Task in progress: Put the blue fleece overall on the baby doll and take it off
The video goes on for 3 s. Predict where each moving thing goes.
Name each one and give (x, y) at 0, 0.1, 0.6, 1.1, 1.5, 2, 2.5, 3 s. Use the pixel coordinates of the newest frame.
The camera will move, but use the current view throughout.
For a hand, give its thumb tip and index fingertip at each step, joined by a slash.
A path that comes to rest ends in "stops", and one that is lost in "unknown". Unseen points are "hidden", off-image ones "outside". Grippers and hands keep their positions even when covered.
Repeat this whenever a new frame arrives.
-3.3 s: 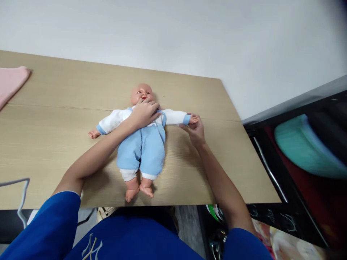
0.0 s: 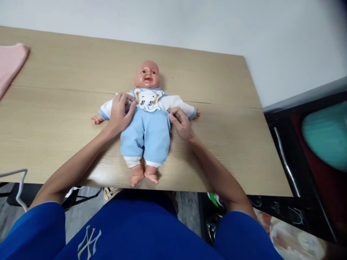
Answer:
blue fleece overall: (147, 126) (148, 126) (148, 130) (148, 130) (148, 130) (148, 130) (148, 130) (143, 133)
left hand: (136, 103)/(135, 104) (134, 105)/(131, 106) (132, 118)/(129, 112) unknown
right hand: (169, 115)/(169, 118) (173, 112)/(173, 116) (164, 130)/(164, 124) (136, 179)/(135, 152) (137, 175)/(136, 161) (184, 125)/(194, 109) (183, 114)/(193, 93) (161, 126)/(161, 110)

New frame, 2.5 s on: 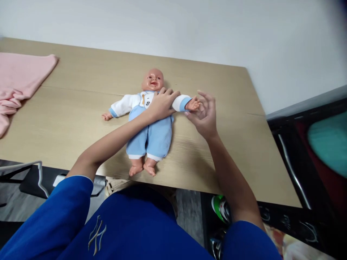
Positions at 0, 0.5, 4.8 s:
baby doll in white top: (152, 108) (151, 108) (138, 100)
blue fleece overall: (152, 130) (147, 129) (131, 123)
left hand: (175, 110)/(179, 98) (162, 89)/(160, 82) (137, 72)/(142, 71)
right hand: (184, 115)/(195, 97) (164, 125)/(165, 111) (161, 130)/(162, 128)

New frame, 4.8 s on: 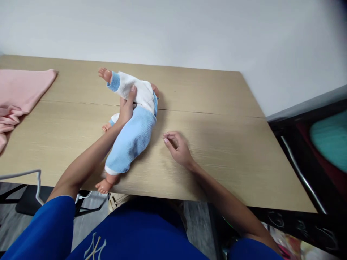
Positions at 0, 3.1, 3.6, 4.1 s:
baby doll in white top: (139, 110) hidden (136, 234) (138, 239)
blue fleece overall: (134, 134) hidden (160, 214) (166, 216)

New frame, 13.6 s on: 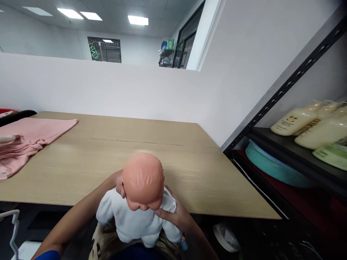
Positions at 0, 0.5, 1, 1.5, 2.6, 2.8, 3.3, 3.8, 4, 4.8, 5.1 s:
baby doll in white top: (139, 219) (139, 197) (144, 171) (142, 158) (144, 153) (144, 153) (144, 153) (143, 152) (144, 151) (145, 145) (145, 145)
right hand: (154, 216)/(153, 187) (154, 189)/(151, 178) (155, 156)/(153, 164) (159, 157)/(159, 154) (160, 160)/(163, 156) (160, 159)/(163, 156) (159, 158)/(162, 155) (159, 157)/(162, 153) (160, 156)/(163, 151) (147, 197)/(155, 176) (156, 206)/(160, 194)

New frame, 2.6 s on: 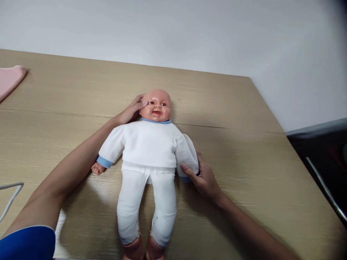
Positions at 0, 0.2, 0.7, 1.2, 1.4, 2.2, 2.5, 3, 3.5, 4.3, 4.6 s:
baby doll in white top: (150, 153) (150, 154) (149, 150) (148, 145) (150, 148) (155, 157) stops
blue fleece overall: hidden hidden hidden hidden outside hidden hidden (169, 222) (174, 232) outside outside
left hand: (147, 101)/(151, 98) (147, 101)/(151, 98) (147, 99)/(148, 99) (143, 97)/(141, 95) (140, 104)/(139, 102) (133, 246)/(117, 220) (134, 240)/(119, 228) (156, 225)/(155, 212) (157, 213)/(155, 202) outside outside
right hand: (180, 163)/(182, 148) (180, 163)/(182, 149) (179, 161)/(181, 147) (178, 159)/(180, 144) (180, 156)/(183, 139) (158, 242)/(177, 226) (171, 238)/(178, 228) (172, 225)/(169, 218) (200, 233)/(193, 221) outside outside

